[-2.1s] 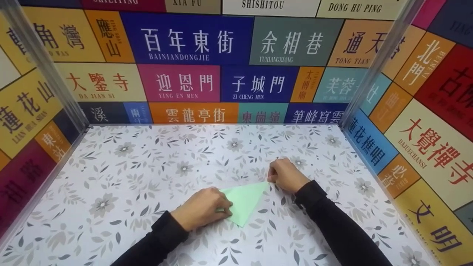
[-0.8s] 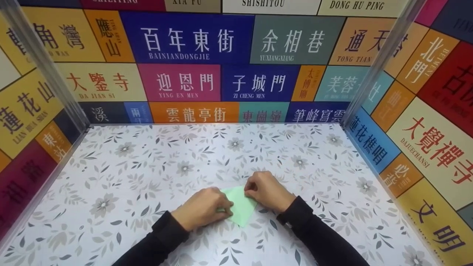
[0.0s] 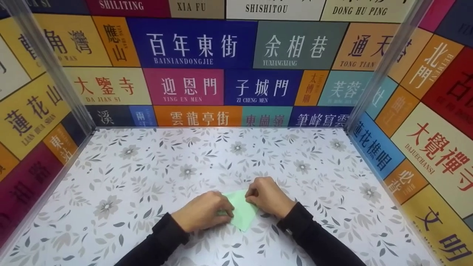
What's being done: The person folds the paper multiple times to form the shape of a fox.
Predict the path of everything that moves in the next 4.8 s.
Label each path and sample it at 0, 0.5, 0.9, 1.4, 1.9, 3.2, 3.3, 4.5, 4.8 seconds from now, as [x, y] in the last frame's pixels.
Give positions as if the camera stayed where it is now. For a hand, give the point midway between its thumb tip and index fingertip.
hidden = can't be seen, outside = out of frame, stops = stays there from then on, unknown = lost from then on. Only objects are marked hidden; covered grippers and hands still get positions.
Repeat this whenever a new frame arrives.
left hand: [236, 213] [232, 188] [235, 186] [238, 186] [237, 186] [228, 188] [227, 188] [216, 190] [211, 191]

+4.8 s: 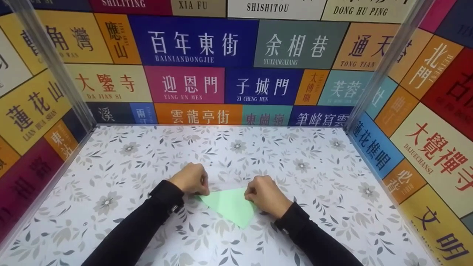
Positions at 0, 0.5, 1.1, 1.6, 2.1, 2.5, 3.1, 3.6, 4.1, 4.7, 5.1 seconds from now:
left hand: [210, 189] [207, 189] [200, 190] [197, 190] [199, 189] [212, 189] [231, 197] [234, 201] [233, 199] stops

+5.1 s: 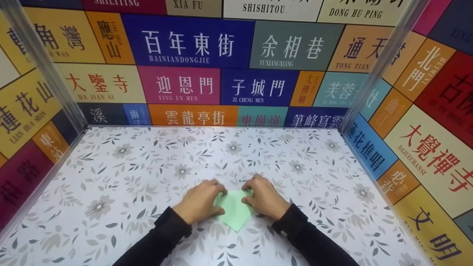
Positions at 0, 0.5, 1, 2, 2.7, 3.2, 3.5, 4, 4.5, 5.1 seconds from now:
light green origami paper: [234, 208] [234, 209] [233, 208] [231, 203] [232, 188] stops
left hand: [229, 199] [228, 195] [229, 189] [228, 184] [232, 176] stops
right hand: [247, 191] [249, 190] [249, 187] [248, 182] [251, 173] [243, 170] [242, 174] stops

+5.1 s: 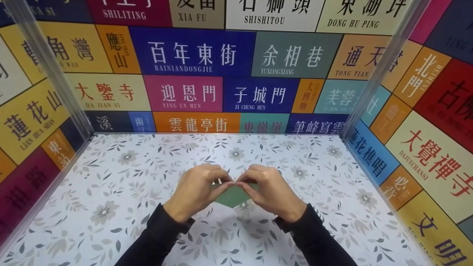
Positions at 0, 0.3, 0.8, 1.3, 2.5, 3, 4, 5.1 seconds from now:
light green origami paper: [233, 195] [230, 188] [233, 185] [226, 177] [230, 184] [233, 185] [236, 190] [236, 186]
left hand: [236, 180] [231, 176] [225, 172] [212, 166] [221, 172] [225, 173] [240, 178] [230, 176]
right hand: [242, 181] [249, 176] [256, 173] [270, 164] [252, 171] [248, 174] [245, 178] [250, 175]

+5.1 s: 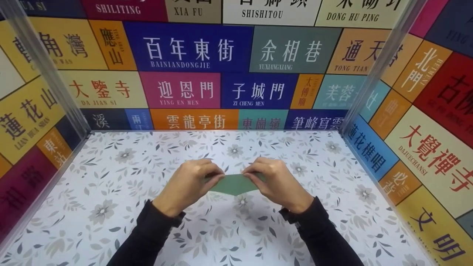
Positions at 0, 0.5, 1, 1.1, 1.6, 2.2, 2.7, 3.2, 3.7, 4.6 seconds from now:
light green origami paper: [235, 183] [236, 182] [245, 174] [246, 173] [247, 174] [242, 185] [234, 198] [230, 203] [230, 206] [232, 210]
left hand: [228, 174] [224, 171] [209, 163] [206, 161] [207, 159] [223, 169] [230, 180] [231, 184] [228, 185] [224, 191]
right hand: [248, 172] [252, 170] [266, 162] [267, 161] [266, 162] [257, 171] [246, 179] [241, 182] [240, 184] [243, 189]

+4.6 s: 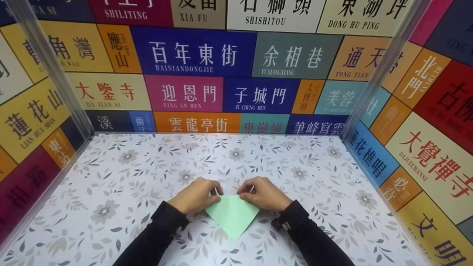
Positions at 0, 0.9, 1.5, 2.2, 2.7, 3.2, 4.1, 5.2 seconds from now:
light green origami paper: [233, 213] [236, 213] [236, 212] [234, 206] [233, 205] [233, 204] [231, 203] [228, 202]
left hand: [225, 193] [230, 203] [231, 203] [231, 201] [231, 202] [231, 201] [228, 198] [228, 199]
right hand: [244, 192] [248, 193] [246, 193] [244, 217] [243, 222] [242, 219] [242, 213] [238, 192]

